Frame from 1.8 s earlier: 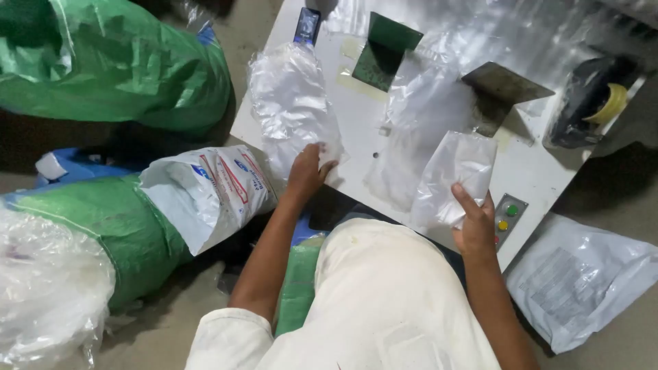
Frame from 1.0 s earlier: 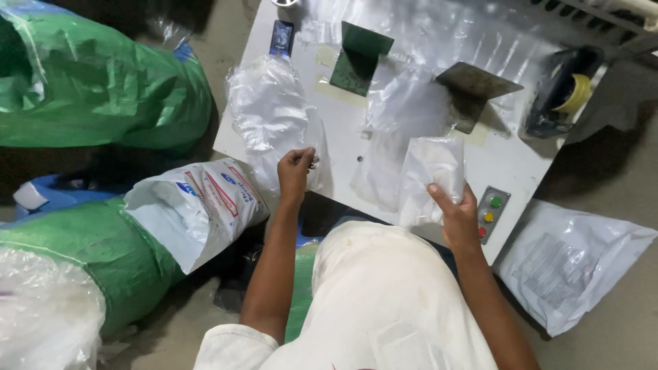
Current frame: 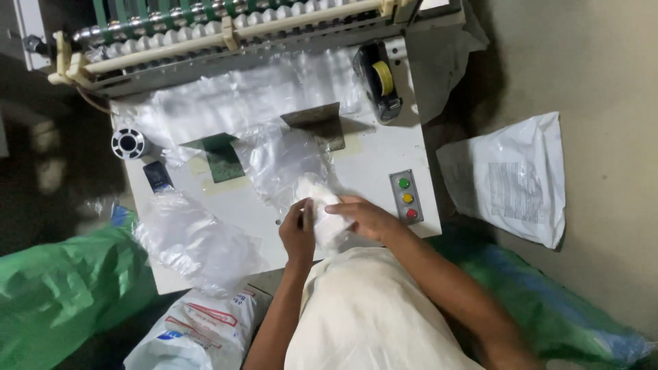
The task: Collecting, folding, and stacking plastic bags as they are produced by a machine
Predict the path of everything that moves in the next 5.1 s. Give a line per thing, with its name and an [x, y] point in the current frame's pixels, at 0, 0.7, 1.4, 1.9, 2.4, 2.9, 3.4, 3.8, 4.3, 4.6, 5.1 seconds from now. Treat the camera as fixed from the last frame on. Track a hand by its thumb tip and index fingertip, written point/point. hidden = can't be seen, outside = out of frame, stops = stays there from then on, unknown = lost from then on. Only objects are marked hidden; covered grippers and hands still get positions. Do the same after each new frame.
bundle of clear plastic bags: [324, 211] [360, 219] [340, 232] [340, 232] [340, 232] [340, 232] [340, 232] hidden hidden hidden hidden
bundle of clear plastic bags: [293, 170] [293, 170] [304, 177] [337, 228] [344, 245] [329, 206] [371, 175] [338, 217] [331, 220] [332, 239] [354, 222]
left hand: [310, 204]/[309, 201] [304, 186]/[284, 169] [300, 189]/[275, 196] [322, 256]/[327, 254] [331, 255]/[318, 252] [325, 199]/[315, 198] [322, 240]/[326, 233] [331, 232]/[320, 211] [327, 235]/[315, 212] [302, 247]/[281, 231] [254, 311]/[253, 304]
right hand: [325, 209]/[322, 204] [348, 214]/[344, 207] [325, 174]/[346, 163] [355, 242]/[344, 222] [357, 221]/[344, 232] [341, 221]/[343, 205] [372, 189]/[381, 178] [357, 217]/[360, 196] [325, 220]/[354, 204] [333, 249]/[333, 221] [364, 218]/[370, 215]

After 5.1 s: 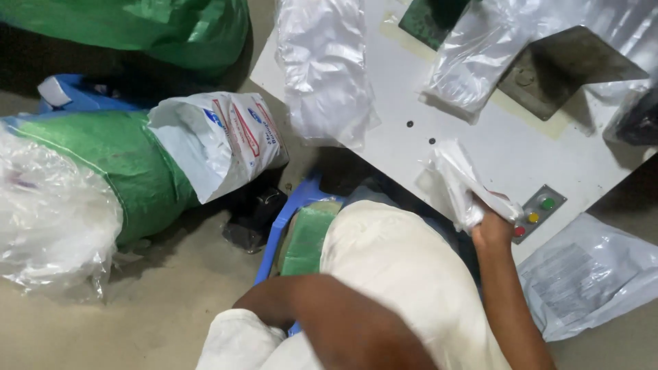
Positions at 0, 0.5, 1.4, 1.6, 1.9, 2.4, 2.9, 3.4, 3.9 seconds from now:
bundle of clear plastic bags: [465, 187] [467, 193] [470, 167] [442, 186] [451, 185] [452, 151] [453, 138] [450, 144] [446, 150]
single clear plastic bag: hidden [331, 71] [394, 146] [403, 136] [440, 156] [445, 143] hidden hidden hidden
left hand: [421, 205]/[427, 198] [360, 128]/[341, 120] [430, 147]/[432, 149] [434, 133]/[429, 136] [485, 177]/[482, 172] [513, 195]/[508, 203] [454, 158]/[473, 144] [433, 157]/[436, 146] [432, 152]/[445, 144]
right hand: [482, 195]/[488, 197] [480, 203]/[484, 202] [485, 175]/[486, 163] [447, 195]/[449, 192] [459, 187]/[459, 176] [474, 172]/[468, 166] [455, 150]/[473, 125] unknown

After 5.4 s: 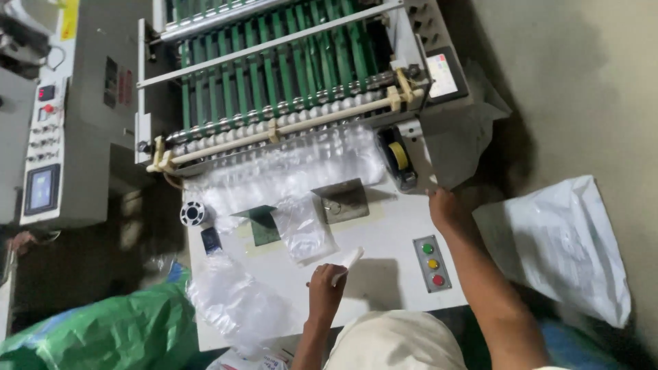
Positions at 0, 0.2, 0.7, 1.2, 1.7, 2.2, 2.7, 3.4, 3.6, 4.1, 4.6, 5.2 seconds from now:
bundle of clear plastic bags: [345, 266] [363, 267] [382, 268] [374, 277] [312, 235] [305, 228] [310, 228] [301, 234] stops
bundle of clear plastic bags: hidden hidden hidden hidden hidden hidden hidden [327, 160] [327, 160] [327, 160] [327, 160] [354, 142]
bundle of clear plastic bags: hidden hidden hidden hidden hidden hidden hidden [238, 189] [238, 189] [238, 189] [238, 189] [190, 202]
left hand: [344, 275]/[345, 273] [359, 274]/[362, 273] [362, 250]/[355, 246] [363, 272]/[355, 272] [285, 230]/[283, 235] [292, 218]/[281, 221] [297, 220]/[282, 222] [331, 279]/[318, 278] [327, 278]/[314, 279] [333, 281]/[323, 281] [222, 227]/[238, 229] [196, 208]/[194, 214]
right hand: [427, 189]/[435, 198] [393, 207]/[395, 220] [367, 250]/[380, 253] [369, 271]/[377, 264] [328, 232]/[335, 230] [308, 224]/[321, 231] [309, 217]/[324, 220] [364, 277]/[374, 292] [376, 278]/[385, 291] [389, 275]/[397, 291] [386, 179]/[389, 175] [378, 149]/[382, 137]

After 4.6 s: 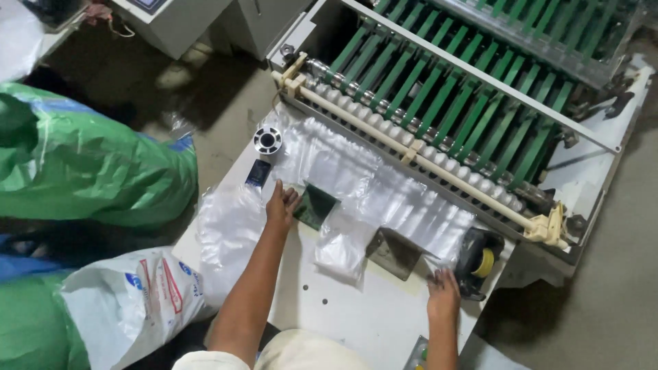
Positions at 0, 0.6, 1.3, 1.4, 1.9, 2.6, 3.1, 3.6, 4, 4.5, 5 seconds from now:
bundle of clear plastic bags: [416, 216] [464, 231] [424, 337] outside outside [331, 340] [360, 327] [359, 330] [350, 333] [355, 332] [369, 350]
bundle of clear plastic bags: [319, 164] [285, 148] [354, 297] [359, 288] stops
single clear plastic bag: hidden hidden hidden hidden hidden hidden [235, 240] [235, 244] [254, 285] [342, 318] [361, 349]
left hand: [279, 181]/[285, 189] [284, 156]/[273, 154] [356, 287]/[332, 251] [364, 344]/[340, 283] outside/[347, 336] [339, 331]/[338, 325] [257, 284]/[253, 286] [265, 284]/[256, 280] [296, 288]/[296, 285] [339, 293]/[344, 296] [382, 348]/[384, 346]
right hand: [444, 270]/[446, 266] [467, 248]/[477, 238] [445, 355]/[471, 336] outside outside/[383, 366] [356, 347]/[356, 322] [355, 331]/[367, 319] [353, 333]/[370, 322] [339, 339]/[352, 322] [346, 344]/[356, 328] [375, 350]/[373, 332]

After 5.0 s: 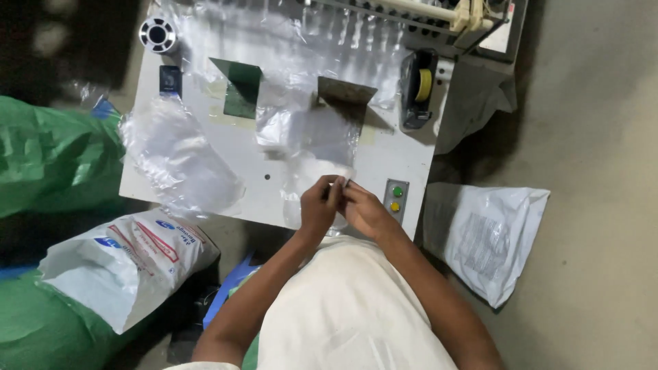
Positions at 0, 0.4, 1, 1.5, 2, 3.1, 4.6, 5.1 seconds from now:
bundle of clear plastic bags: [331, 190] [356, 207] [356, 207] [356, 207] hidden hidden hidden hidden
bundle of clear plastic bags: [324, 154] [324, 154] [334, 179] [330, 219] [336, 167] [328, 182] [340, 192] [338, 191]
left hand: [341, 181]/[343, 181] [296, 170]/[282, 164] [323, 213]/[323, 193] [319, 218]/[310, 193] [316, 175]/[294, 168] [312, 193]/[303, 172] [220, 182]/[221, 188] [212, 178]/[215, 186]
right hand: [338, 189]/[331, 176] [378, 188]/[370, 180] [371, 171]/[368, 171] [357, 235]/[353, 220] [337, 169]/[342, 161] [320, 192]/[332, 176] [349, 189]/[361, 178] [360, 201]/[365, 191]

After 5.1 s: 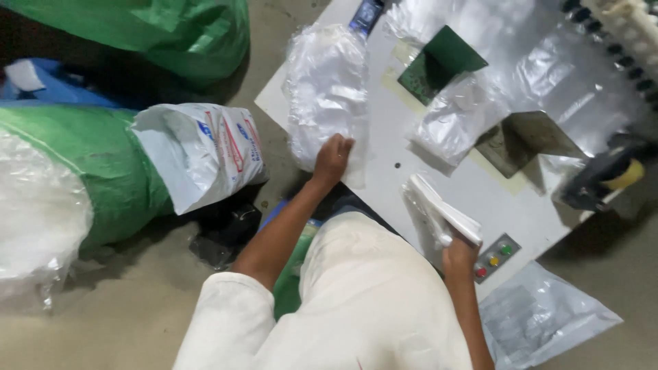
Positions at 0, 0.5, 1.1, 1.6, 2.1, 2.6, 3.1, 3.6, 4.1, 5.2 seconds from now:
bundle of clear plastic bags: [440, 214] [442, 197] [465, 200] [464, 217] [464, 205] [454, 210] [441, 209] [430, 217] [421, 217] [465, 196]
single clear plastic bag: [331, 108] [340, 109] [390, 160] [416, 194] [456, 192] [449, 207] hidden hidden hidden hidden
left hand: [356, 142]/[348, 147] [363, 130]/[361, 131] [423, 168]/[419, 170] [430, 192]/[430, 195] [490, 233]/[490, 227] [495, 235]/[497, 234] [440, 206]/[459, 191] [428, 209]/[432, 202] [427, 200]/[425, 196] [461, 212]/[462, 211]
right hand: [454, 236]/[464, 229] [449, 206]/[455, 202] [474, 210]/[479, 200] [475, 231]/[481, 223] [462, 228]/[468, 222] [474, 211]/[468, 205] [451, 197]/[469, 182] [433, 218]/[465, 190] [425, 218]/[443, 204] [611, 192]/[604, 201]

